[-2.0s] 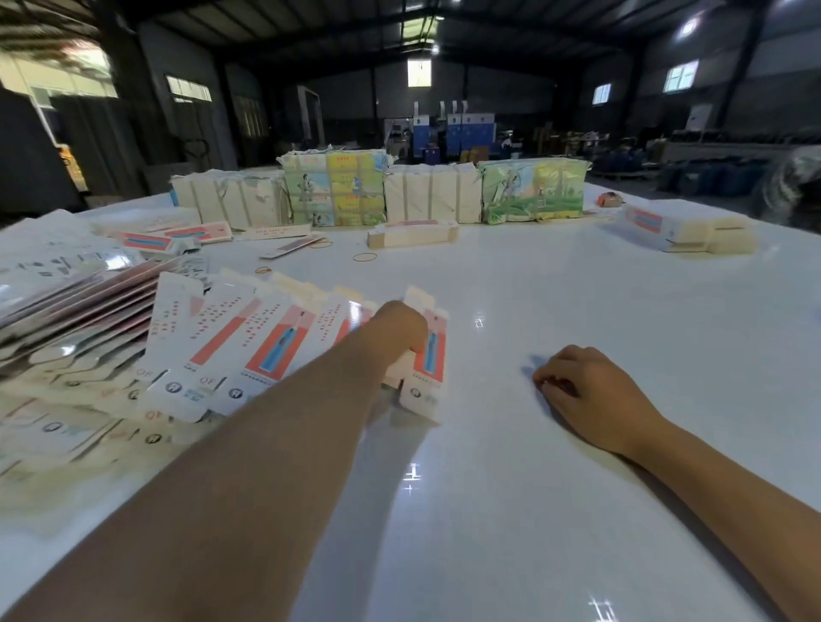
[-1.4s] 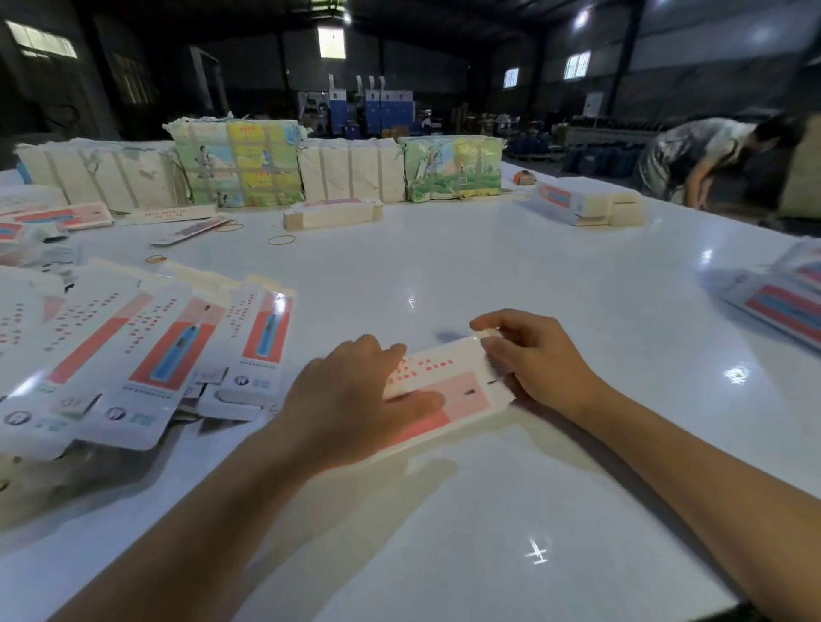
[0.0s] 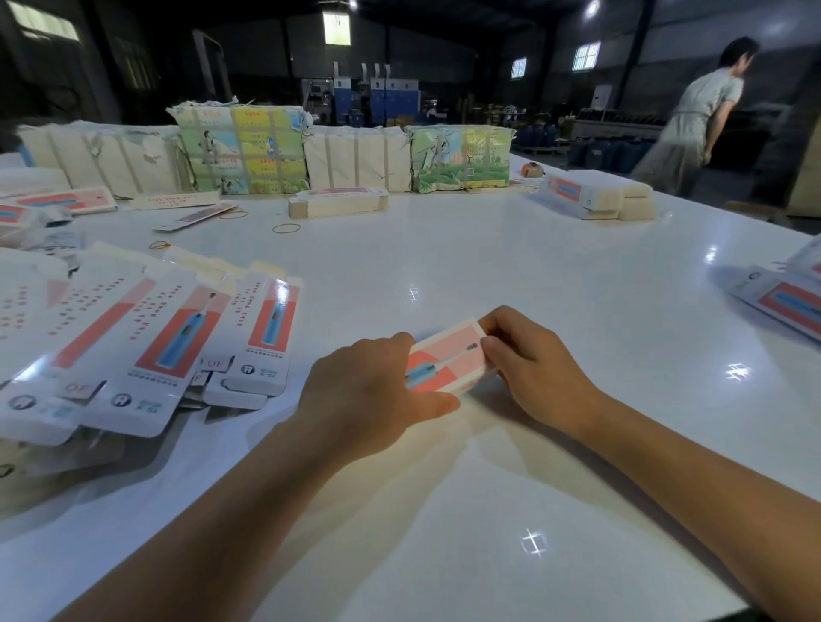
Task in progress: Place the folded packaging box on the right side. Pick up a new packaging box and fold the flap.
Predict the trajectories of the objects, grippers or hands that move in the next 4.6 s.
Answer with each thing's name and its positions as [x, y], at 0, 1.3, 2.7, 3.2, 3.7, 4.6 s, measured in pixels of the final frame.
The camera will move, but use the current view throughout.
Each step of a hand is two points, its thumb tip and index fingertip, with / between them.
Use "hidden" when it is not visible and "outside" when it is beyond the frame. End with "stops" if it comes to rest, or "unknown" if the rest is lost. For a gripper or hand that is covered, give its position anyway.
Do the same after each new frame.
white and pink toothbrush box: [410, 373] [419, 364] [398, 382] outside hidden hidden
left hand: [454, 394]/[420, 355] [465, 379]/[430, 319] [440, 411]/[413, 347] unknown
right hand: [486, 338]/[475, 348] [503, 313]/[463, 313] [456, 387]/[430, 326] outside outside [468, 362]/[456, 371]

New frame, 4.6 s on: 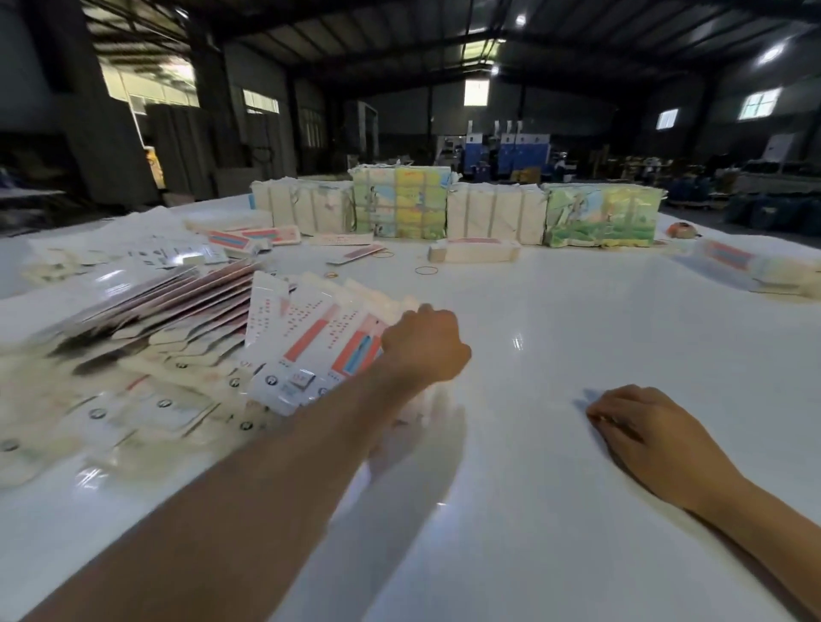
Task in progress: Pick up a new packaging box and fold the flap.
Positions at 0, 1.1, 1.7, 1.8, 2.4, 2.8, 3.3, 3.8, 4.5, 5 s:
white and pink toothbrush box: [391, 353] [525, 439] [533, 426] [531, 403] [540, 417] [545, 424] [550, 430] [542, 418] [561, 424] [562, 428]
left hand: [461, 340]/[446, 331] [518, 406]/[520, 401] [573, 460]/[537, 405] [564, 428]/[524, 402] [583, 444]/[535, 404] [590, 454]/[541, 404] [591, 461]/[541, 421] [590, 446]/[540, 413] [604, 454]/[558, 397] [601, 459]/[559, 390]
right hand: [606, 424]/[591, 430] [623, 421]/[625, 440] [636, 400]/[618, 398] [664, 384]/[651, 379] [620, 394]/[626, 349] [621, 402]/[607, 381] [620, 410]/[608, 409] [619, 392]/[665, 339] [644, 388]/[614, 380] [646, 395]/[621, 384]

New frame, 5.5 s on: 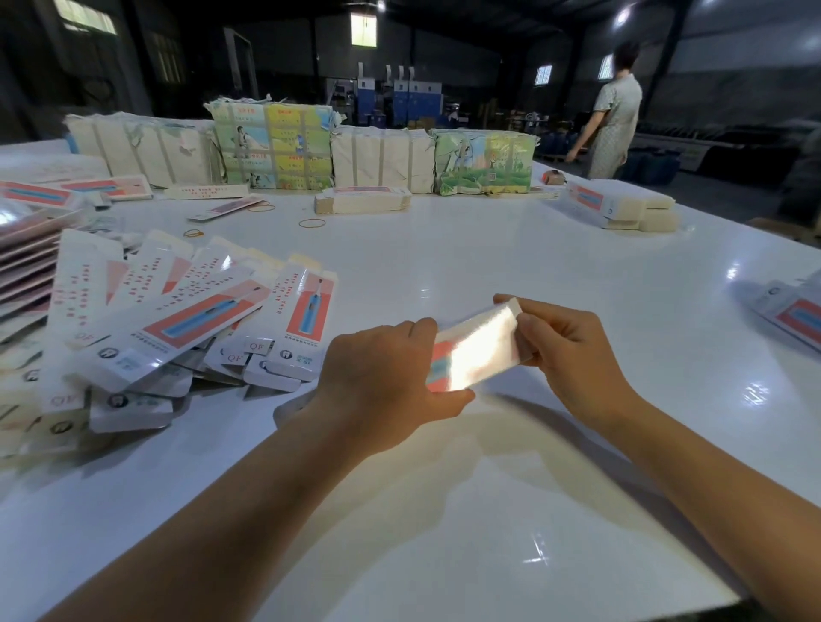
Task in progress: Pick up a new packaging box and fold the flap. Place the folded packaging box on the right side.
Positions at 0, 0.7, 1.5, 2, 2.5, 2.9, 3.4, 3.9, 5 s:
white and pink toothbrush box: [443, 359] [440, 355] [410, 360] outside hidden hidden hidden hidden hidden
white and pink toothbrush box: [190, 319] [190, 319] [190, 319] [190, 319] [190, 319] [190, 319] [190, 319] [178, 315] [403, 354]
left hand: [478, 384]/[435, 322] [477, 377]/[433, 325] [447, 383]/[419, 325] unknown
right hand: [514, 314]/[487, 317] [487, 336]/[476, 297] [466, 360]/[446, 305] outside outside [480, 328]/[466, 325] [472, 348]/[459, 352] [469, 344]/[459, 349] [483, 340]/[482, 347]

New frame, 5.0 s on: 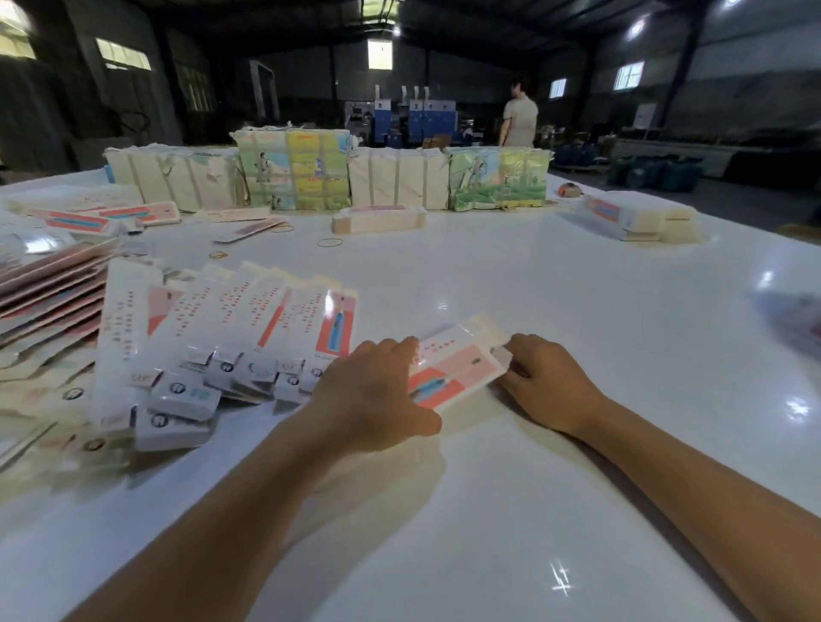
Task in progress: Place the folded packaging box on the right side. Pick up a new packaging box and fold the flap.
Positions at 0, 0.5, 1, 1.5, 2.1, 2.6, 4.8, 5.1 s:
white and pink toothbrush box: [421, 382] [418, 369] [419, 367] [430, 391] [437, 381] [445, 386] hidden hidden
left hand: [435, 416]/[423, 343] [450, 387]/[424, 351] [455, 388]/[434, 352] [463, 418]/[443, 363] [474, 406]/[454, 346] [479, 408]/[457, 342] unknown
right hand: [501, 366]/[500, 374] [510, 343]/[494, 347] [500, 331]/[498, 351] [497, 356]/[478, 344] [494, 339]/[510, 306] [514, 329]/[481, 340] unknown

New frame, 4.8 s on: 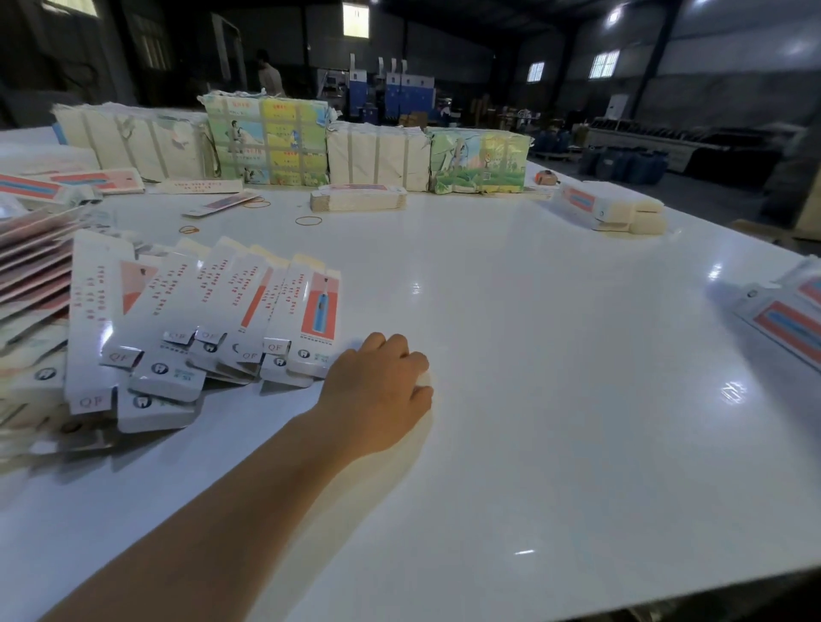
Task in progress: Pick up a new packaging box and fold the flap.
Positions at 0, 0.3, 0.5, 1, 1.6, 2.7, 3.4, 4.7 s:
white and pink toothbrush box: [244, 303] [244, 303] [244, 303] [247, 309] [369, 334] [389, 328] [405, 354] [402, 348]

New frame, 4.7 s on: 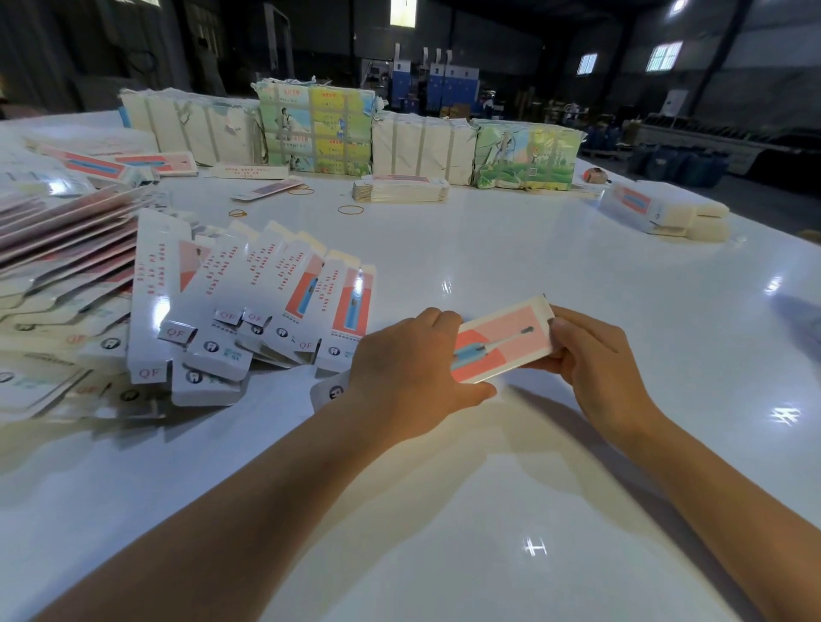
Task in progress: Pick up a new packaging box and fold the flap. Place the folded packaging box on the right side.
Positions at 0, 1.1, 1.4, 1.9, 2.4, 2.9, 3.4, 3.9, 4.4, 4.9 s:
white and pink toothbrush box: [462, 351] [450, 348] [470, 316] outside hidden hidden hidden hidden hidden hidden
white and pink toothbrush box: [353, 308] [353, 308] [353, 308] [353, 308] [353, 308] [353, 308] [358, 306] [465, 322] [451, 352] [440, 330]
left hand: [500, 380]/[464, 317] [472, 375]/[444, 321] [462, 375]/[457, 302] [479, 376]/[478, 366] [480, 362]/[478, 346] [454, 331]/[449, 320] [384, 311]/[334, 291] [511, 351]/[461, 272] [470, 387]/[447, 321] [468, 358]/[441, 308]
right hand: [551, 321]/[516, 315] [492, 366]/[500, 279] [523, 359]/[528, 292] outside [753, 236]/[737, 223] [517, 345]/[511, 354] [523, 344]/[509, 348] [523, 342]/[514, 342] [549, 298]/[527, 309] [517, 320]/[509, 326]

